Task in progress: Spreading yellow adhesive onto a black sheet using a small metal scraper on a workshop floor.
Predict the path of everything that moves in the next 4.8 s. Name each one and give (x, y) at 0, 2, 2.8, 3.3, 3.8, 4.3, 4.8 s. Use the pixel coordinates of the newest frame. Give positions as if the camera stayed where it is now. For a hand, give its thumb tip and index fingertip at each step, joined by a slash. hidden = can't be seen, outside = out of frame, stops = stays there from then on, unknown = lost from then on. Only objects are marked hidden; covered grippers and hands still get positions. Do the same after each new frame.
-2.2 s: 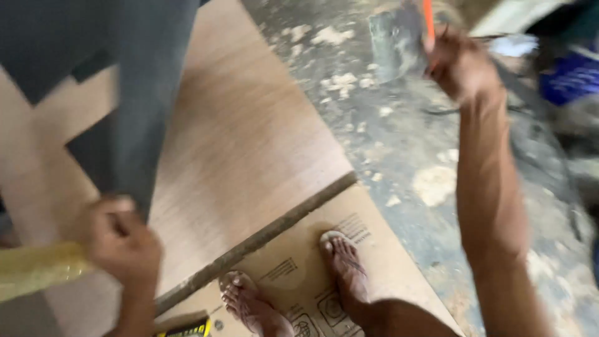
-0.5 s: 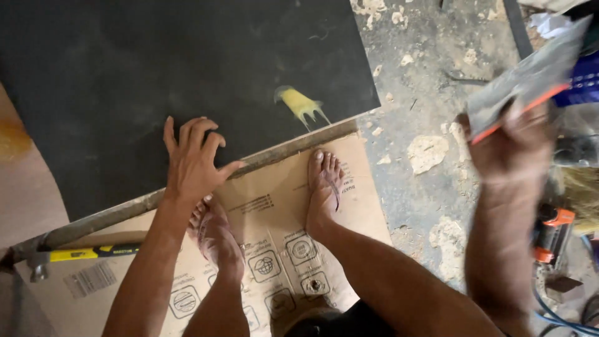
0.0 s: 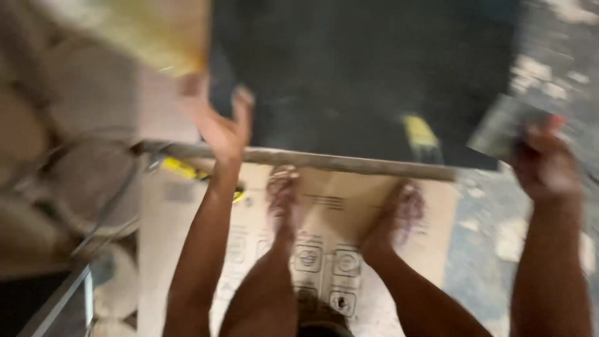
black rectangular sheet: (360, 66) (366, 49) (365, 69) stops
metal scraper with orange handle: (513, 129) (520, 134) (529, 129) (396, 126) (493, 141) (449, 134) (457, 149)
plastic bottle of yellow adhesive: (136, 33) (166, 69) stops
left hand: (244, 99)/(201, 93) (331, 170)/(323, 151) (341, 157)/(341, 144) (338, 161)/(348, 137) stops
right hand: (522, 135)/(524, 120) (534, 119)/(525, 126) (551, 117)/(544, 124) (417, 137)/(392, 134) (501, 155)/(497, 148) (442, 140)/(446, 140) (460, 154)/(460, 159)

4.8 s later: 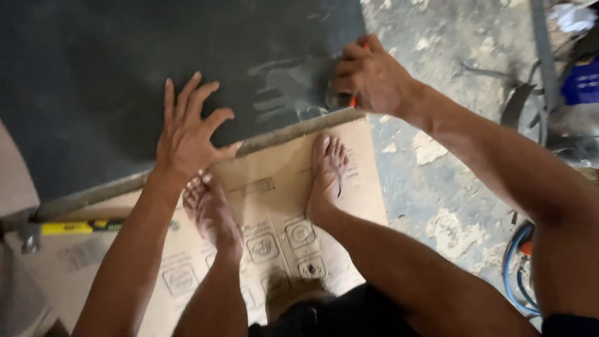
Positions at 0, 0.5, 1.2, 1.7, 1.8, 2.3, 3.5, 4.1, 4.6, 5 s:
metal scraper with orange handle: (343, 89) (412, 58) (301, 53) (331, 131) (347, 149) (295, 83) (215, 73) (201, 26) (282, 131) (265, 61)
left hand: (237, 144)/(230, 118) (237, 145)/(230, 116) (233, 149)/(226, 119) (235, 147)/(225, 120) (234, 148)/(226, 119) (229, 151)/(221, 120) (221, 152)/(187, 113) (157, 102)/(154, 88) (138, 108)/(144, 99) (120, 102)/(124, 95)
right hand: (348, 93)/(349, 98) (426, 51)/(401, 52) (309, 55)/(316, 55) (363, 124)/(329, 128) (377, 135)/(347, 139) (308, 92)/(311, 78) (245, 74)/(215, 61) (211, 28)/(206, 26) (276, 137)/(270, 133) (262, 60)/(269, 54)

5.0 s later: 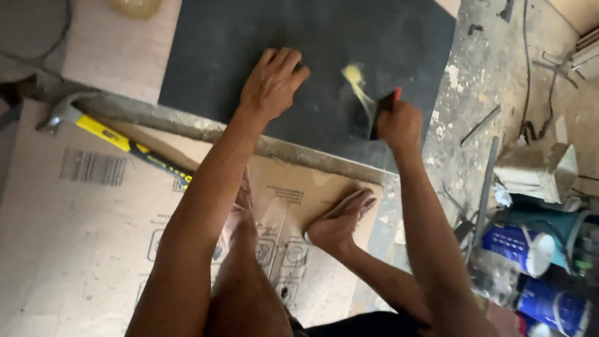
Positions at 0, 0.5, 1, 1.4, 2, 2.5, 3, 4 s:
metal scraper with orange handle: (382, 112) (339, 30) (330, 190) (304, 53) outside (304, 149) (275, 27) (301, 30)
left hand: (292, 75)/(300, 74) (280, 60)/(289, 52) (277, 59)/(285, 49) (254, 48)/(264, 41) (252, 46)/(262, 32) (258, 40)/(263, 28) (230, 30)/(232, 27) (213, 32)/(221, 21)
right hand: (383, 111)/(385, 110) (346, 34)/(354, 37) (340, 201)/(323, 184) (323, 68)/(309, 54) outside (320, 161)/(293, 154) (296, 40)/(272, 19) (328, 62)/(321, 48)

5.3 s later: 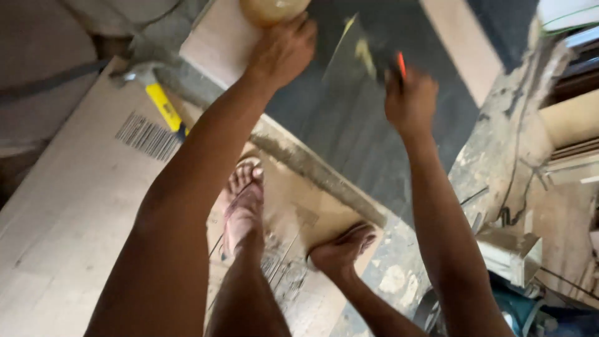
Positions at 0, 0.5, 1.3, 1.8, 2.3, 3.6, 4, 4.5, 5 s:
black rectangular sheet: (365, 94) (365, 94) (407, 155) (424, 129) (427, 140) (423, 140) (425, 142) (443, 124) (443, 124)
metal scraper with orange handle: (388, 67) (405, 231) (451, 243) (518, 187) (471, 246) (450, 235) (480, 233) (400, 193) (431, 190)
left hand: (310, 42)/(311, 38) (309, 50)/(313, 33) (340, 201)/(326, 203) (407, 254)/(398, 259) (372, 220)/(395, 207) (372, 188)/(386, 172) (373, 191)/(385, 170) stops
right hand: (390, 79)/(395, 92) (416, 237)/(399, 221) (456, 256)/(455, 252) (523, 193)/(520, 203) (479, 251)/(472, 245) (458, 239)/(459, 227) (480, 242)/(479, 227) (411, 198)/(402, 195) (438, 197)/(429, 190)

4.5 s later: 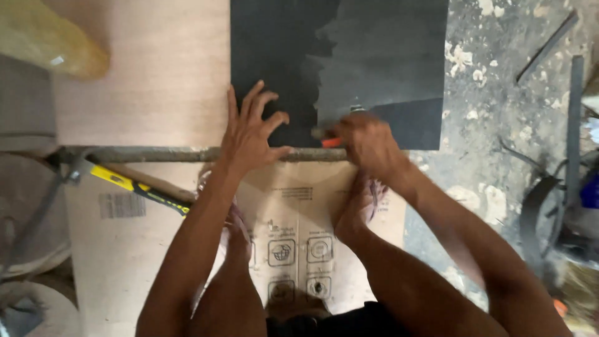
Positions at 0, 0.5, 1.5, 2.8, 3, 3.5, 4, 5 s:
metal scraper with orange handle: (328, 137) (367, 110) (391, 142) (442, 97) (442, 104) (450, 163) (326, 79) (316, 137)
left hand: (293, 151)/(286, 123) (293, 151)/(287, 124) (297, 149)/(292, 121) (299, 153)/(293, 126) (303, 153)/(298, 126) (303, 151)/(299, 126) (296, 151)/(285, 115) (260, 85)/(276, 57)
right hand: (342, 136)/(335, 136) (381, 114)/(365, 112) (402, 144)/(391, 144) (453, 101)/(440, 97) (451, 108)/(434, 107) (463, 170)/(444, 170) (337, 94)/(330, 83) (321, 155)/(307, 144)

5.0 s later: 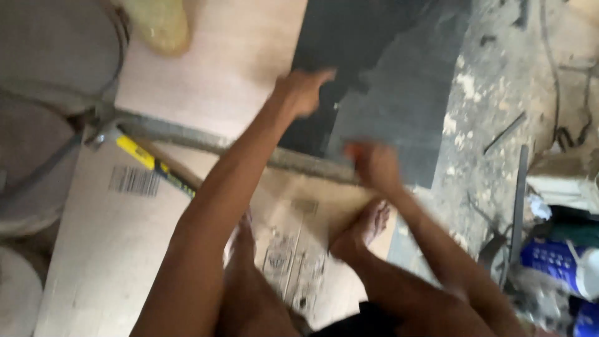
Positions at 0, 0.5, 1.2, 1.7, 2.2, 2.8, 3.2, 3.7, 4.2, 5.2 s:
black rectangular sheet: (379, 66) (379, 66) (379, 66) (379, 66) (379, 66) (379, 66) (379, 64) (382, 86) (386, 86) (374, 73)
metal scraper with orange handle: (350, 149) (331, 104) (302, 100) (296, 113) (289, 145) (366, 87) (479, 90) (438, 195) (499, 96) (429, 85)
left hand: (309, 97)/(327, 77) (309, 62)/(320, 57) (311, 53)/(307, 58) (313, 54)/(311, 51) (307, 53)/(303, 63) (300, 55)/(315, 52) (321, 55)/(310, 40) (328, 109)/(321, 124) (388, 188)/(381, 179) (363, 165)/(366, 143)
right hand: (353, 164)/(340, 154) (344, 116)/(337, 113) (323, 111)/(314, 109) (318, 117)/(298, 106) (302, 152)/(290, 148) (385, 111)/(367, 84) (476, 107)/(473, 96) (440, 207)/(440, 207) (510, 107)/(507, 108) (445, 85)/(434, 83)

